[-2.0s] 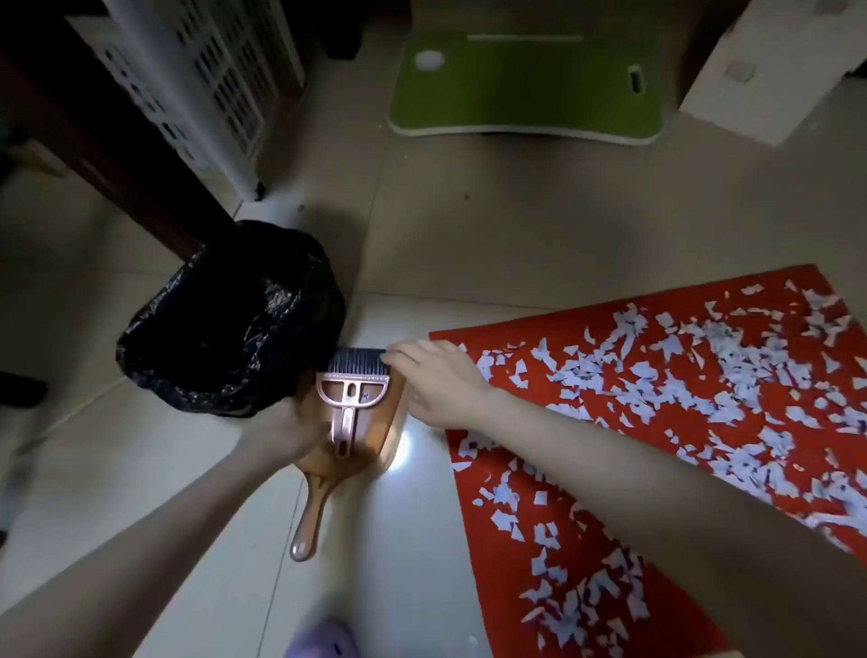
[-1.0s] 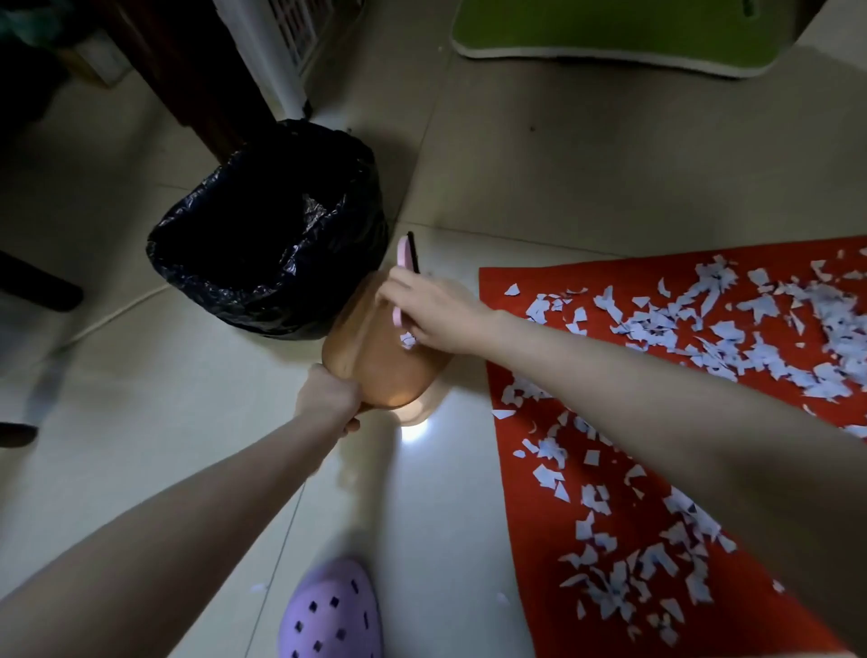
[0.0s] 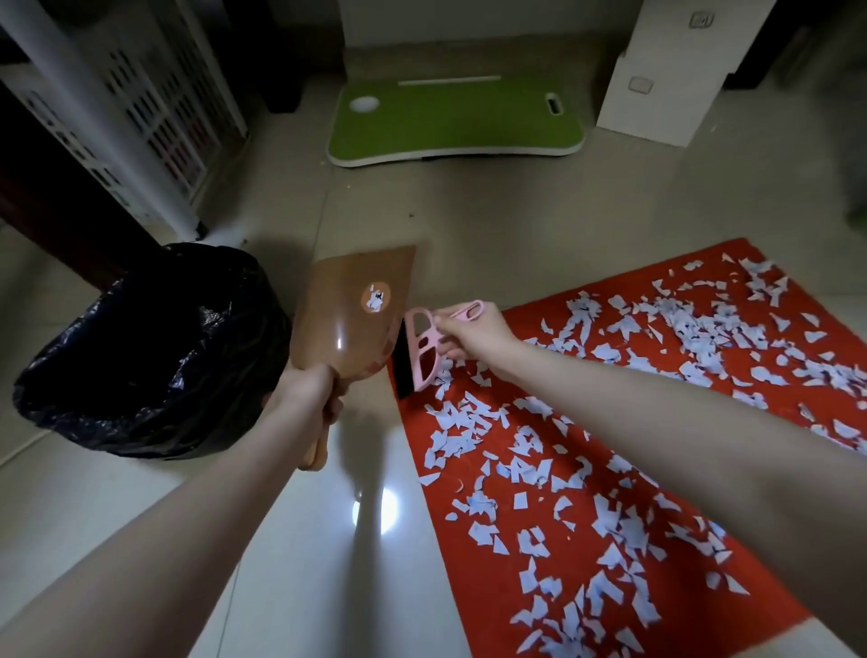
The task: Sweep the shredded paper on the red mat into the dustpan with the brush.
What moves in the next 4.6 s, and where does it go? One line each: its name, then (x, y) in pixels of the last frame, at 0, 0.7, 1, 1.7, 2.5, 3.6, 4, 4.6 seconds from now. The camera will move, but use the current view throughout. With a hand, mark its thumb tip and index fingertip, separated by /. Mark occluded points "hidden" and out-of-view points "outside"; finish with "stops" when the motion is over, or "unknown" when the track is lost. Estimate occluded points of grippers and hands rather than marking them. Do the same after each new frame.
translucent orange dustpan: (351, 315) (378, 314) (386, 320) (405, 326) (427, 333) (456, 344) (467, 347) (473, 348)
pink hand brush with black bristles: (424, 345) (463, 381) (472, 408) (461, 460) (481, 486) (549, 502) (561, 602) (594, 521)
shredded white paper: (596, 441) (627, 392) (630, 407) (655, 426) (665, 417) (677, 425) (678, 426) (686, 421)
left hand: (326, 384)/(332, 374) (351, 377)/(363, 377) (361, 381)/(373, 382) (376, 384)/(385, 386) (395, 387)/(402, 389) (416, 393)/(423, 396) (426, 395)/(434, 399) (437, 396)/(444, 400)
right hand: (438, 325)/(435, 323) (473, 351)/(466, 354) (478, 376)/(471, 383) (473, 425)/(459, 425) (490, 456)/(475, 453) (554, 480)/(537, 476) (558, 552)/(539, 548) (596, 489)/(576, 484)

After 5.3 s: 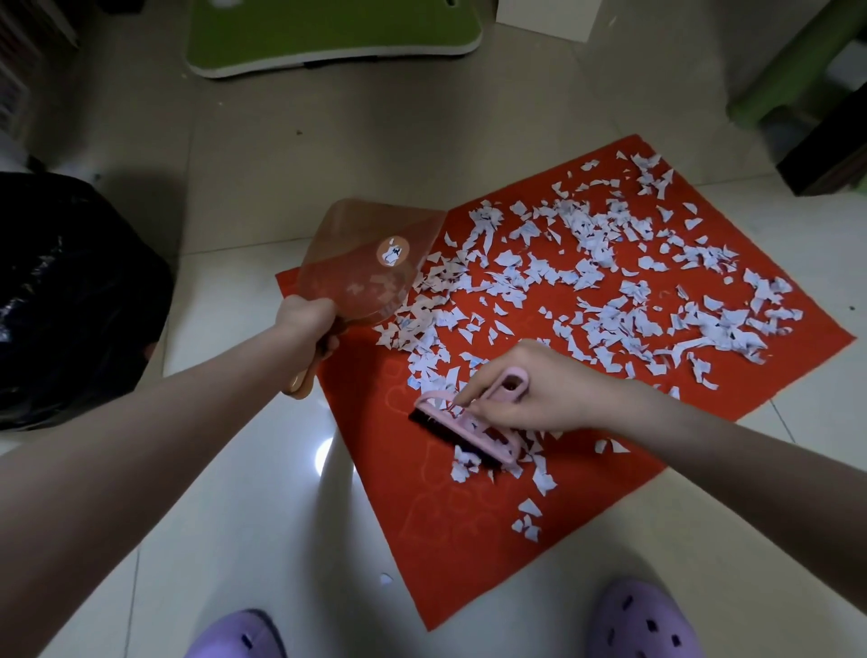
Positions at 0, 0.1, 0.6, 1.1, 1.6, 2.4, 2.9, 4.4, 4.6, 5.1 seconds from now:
translucent orange dustpan: (366, 263) (366, 262) (357, 253) (357, 253) (357, 254) (355, 256) (361, 253) (382, 258) stops
pink hand brush with black bristles: (474, 423) (467, 452) (469, 396) (480, 454) (471, 466) (464, 377) (458, 461) (523, 431) (536, 439) (516, 391)
left hand: (328, 316)/(337, 317) (329, 316)/(338, 316) (319, 311)/(332, 311) (318, 311)/(330, 310) (317, 312)/(327, 311) (314, 314)/(325, 315) (321, 312)/(331, 312) (346, 310)/(353, 314) stops
right hand: (472, 403)/(453, 403) (464, 426)/(444, 431) (472, 373)/(456, 373) (474, 440)/(454, 445) (471, 451)/(455, 451) (482, 370)/(464, 364) (465, 441)/(443, 428) (530, 414)/(514, 407) (537, 427)/(520, 419) (525, 373)/(514, 367)

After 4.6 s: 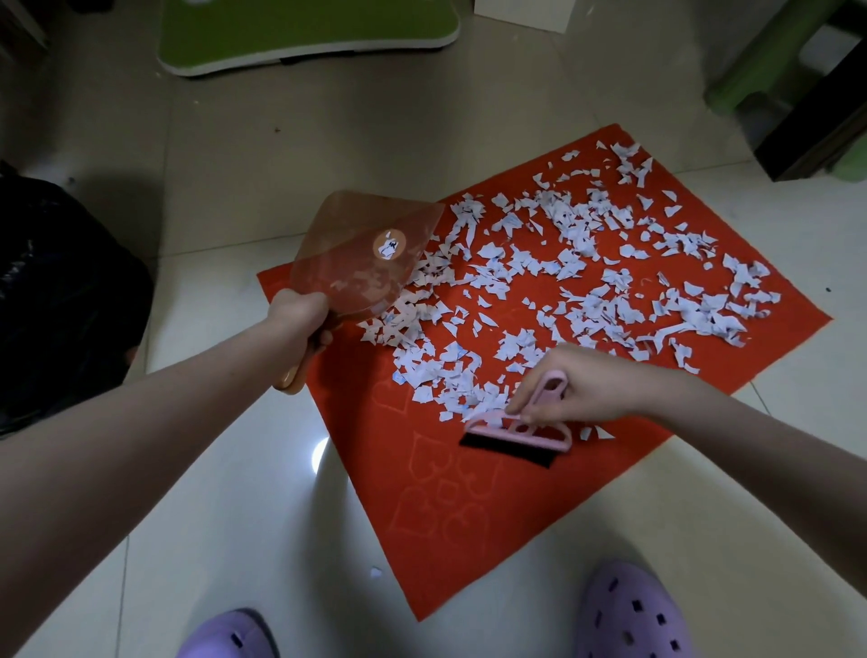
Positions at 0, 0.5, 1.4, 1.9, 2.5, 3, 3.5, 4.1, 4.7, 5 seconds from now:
translucent orange dustpan: (362, 255) (364, 253) (366, 245) (368, 244) (367, 239) (345, 230) (342, 226) (332, 212) (318, 210) (320, 212)
pink hand brush with black bristles: (519, 429) (497, 382) (463, 374) (506, 350) (483, 365) (408, 361) (420, 339) (395, 317) (429, 302) (386, 323)
shredded white paper: (555, 288) (557, 286) (553, 282) (549, 274) (548, 276) (547, 278) (543, 277) stops
left hand: (325, 310)/(332, 314) (324, 309)/(334, 313) (337, 291)/(339, 304) (339, 292)/(343, 303) (335, 288)/(340, 297) (318, 291)/(326, 291) (312, 287)/(322, 287) (315, 270)/(318, 272) (299, 269)/(307, 274) (299, 274)/(307, 275)
right hand: (519, 417)/(503, 410) (505, 364)/(494, 358) (474, 355)/(464, 352) (515, 324)/(502, 324) (490, 340)/(478, 342) (411, 341)/(404, 344) (427, 319)/(419, 320) (410, 297)/(399, 296) (441, 276)/(428, 275) (392, 297)/(389, 305)

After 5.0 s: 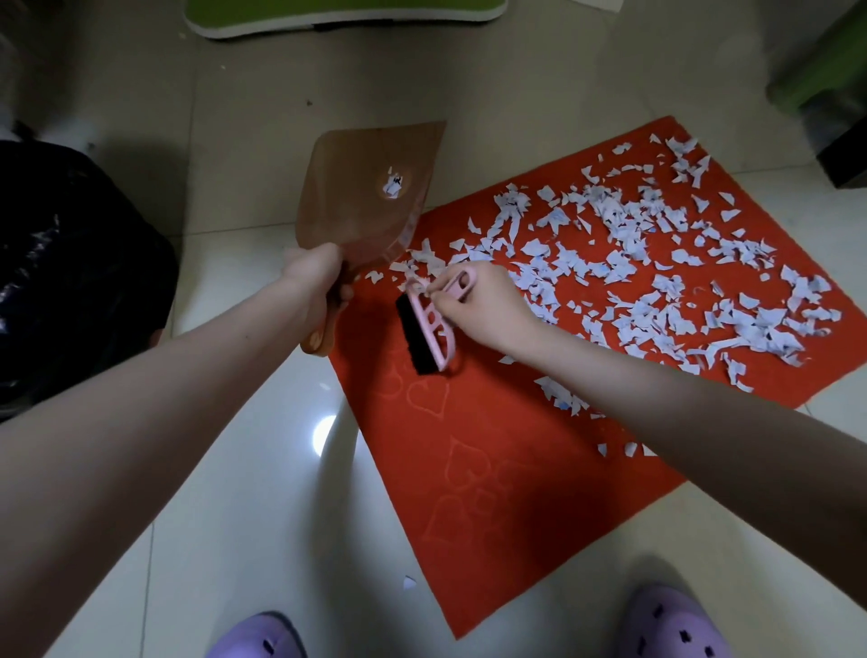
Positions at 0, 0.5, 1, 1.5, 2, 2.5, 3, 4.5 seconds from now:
translucent orange dustpan: (364, 198) (346, 194) (331, 189) (328, 189) (347, 193) (361, 200) (370, 195) (379, 192)
pink hand brush with black bristles: (431, 323) (444, 319) (437, 276) (429, 273) (425, 255) (484, 264) (533, 285) (460, 243)
shredded white paper: (606, 281) (600, 277) (589, 272) (594, 272) (601, 270) (616, 272) (654, 273) (618, 268)
left hand: (338, 264)/(346, 265) (322, 260)/(333, 262) (310, 256)/(320, 257) (306, 262)/(316, 260) (326, 264)/(336, 261) (341, 263)/(346, 264) (347, 259)/(354, 263) (360, 257)/(362, 258)
right hand: (440, 296)/(435, 304) (450, 296)/(439, 300) (452, 256)/(440, 258) (446, 245)/(440, 252) (439, 230)/(430, 235) (510, 244)/(500, 244) (551, 258)/(538, 259) (478, 225)/(468, 227)

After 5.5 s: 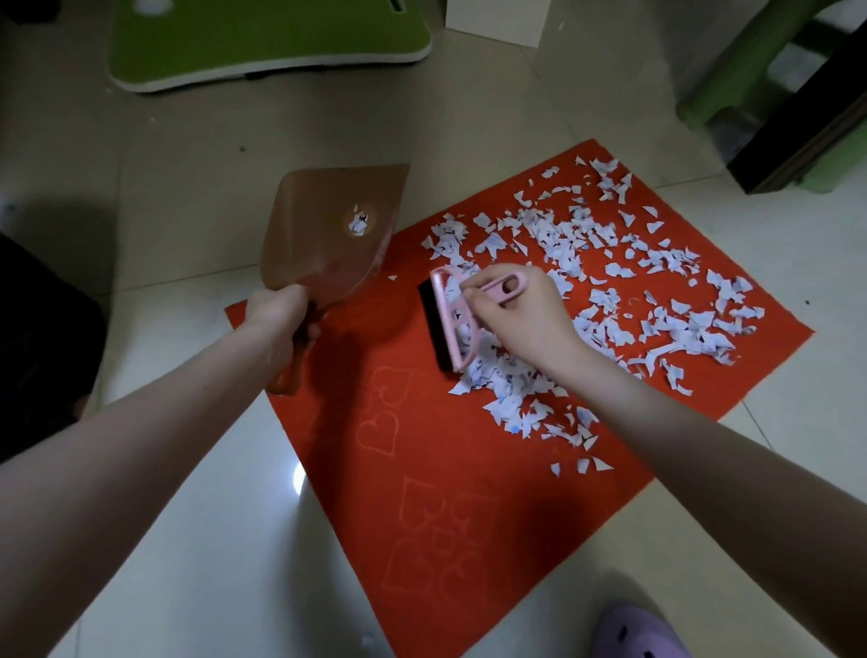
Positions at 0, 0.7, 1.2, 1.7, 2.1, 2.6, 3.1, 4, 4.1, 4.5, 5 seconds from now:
translucent orange dustpan: (329, 237) (357, 232) (355, 196) (391, 204) (402, 179) (413, 177) (384, 174) (484, 167) (494, 162) (497, 172) (489, 175)
pink hand brush with black bristles: (455, 313) (527, 242) (427, 263) (471, 279) (418, 288) (484, 288) (449, 278) (649, 147) (653, 129) (626, 138) (637, 127)
shredded white paper: (576, 296) (560, 310) (570, 297) (573, 308) (564, 285) (586, 295) (566, 303) (567, 319) (567, 319) (554, 325) (562, 315)
left hand: (312, 304)/(316, 305) (339, 299)/(344, 301) (336, 275)/(350, 269) (368, 263)/(376, 265) (377, 243)/(391, 242) (384, 238)/(395, 237) (359, 247)/(376, 241) (463, 226)/(470, 226) (475, 222)/(479, 223) (478, 223)/(484, 224) (471, 228)/(479, 228)
right hand: (470, 293)/(459, 297) (550, 225)/(538, 230) (447, 248)/(445, 253) (494, 254)/(491, 273) (435, 261)/(433, 266) (508, 266)/(495, 261) (471, 265)/(462, 265) (671, 128)/(655, 136) (664, 120)/(656, 116) (627, 128)/(624, 140) (640, 111)/(633, 136)

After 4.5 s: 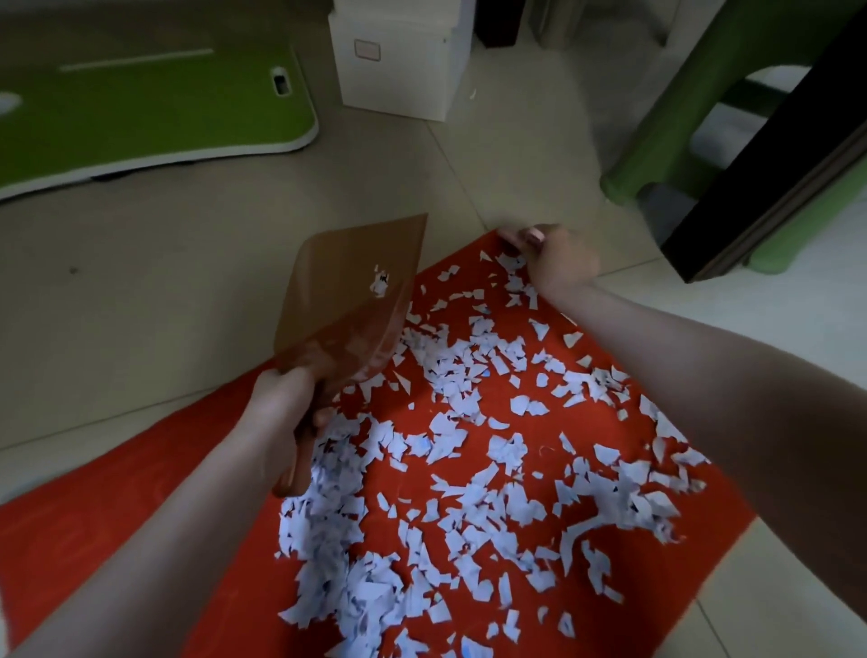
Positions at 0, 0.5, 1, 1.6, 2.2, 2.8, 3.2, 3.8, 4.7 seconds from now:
translucent orange dustpan: (345, 305) (331, 312) (325, 317) (320, 313) (334, 317) stops
pink hand brush with black bristles: (520, 239) (525, 231) (500, 285) (498, 280) (514, 262) (512, 249) (539, 253) (524, 300) (537, 270)
left hand: (323, 373)/(330, 374) (313, 381)/(318, 384) (310, 380)/(315, 385) (306, 379)/(312, 389) (327, 375)/(327, 387) (327, 374)/(330, 384) (320, 378)/(323, 386) stops
right hand: (518, 230)/(521, 240) (524, 216)/(525, 240) (494, 266)/(488, 268) (491, 262)/(497, 273) (500, 247)/(512, 261) (496, 242)/(514, 254) (530, 196)/(533, 250) (516, 271)/(517, 281) (536, 257)/(527, 258)

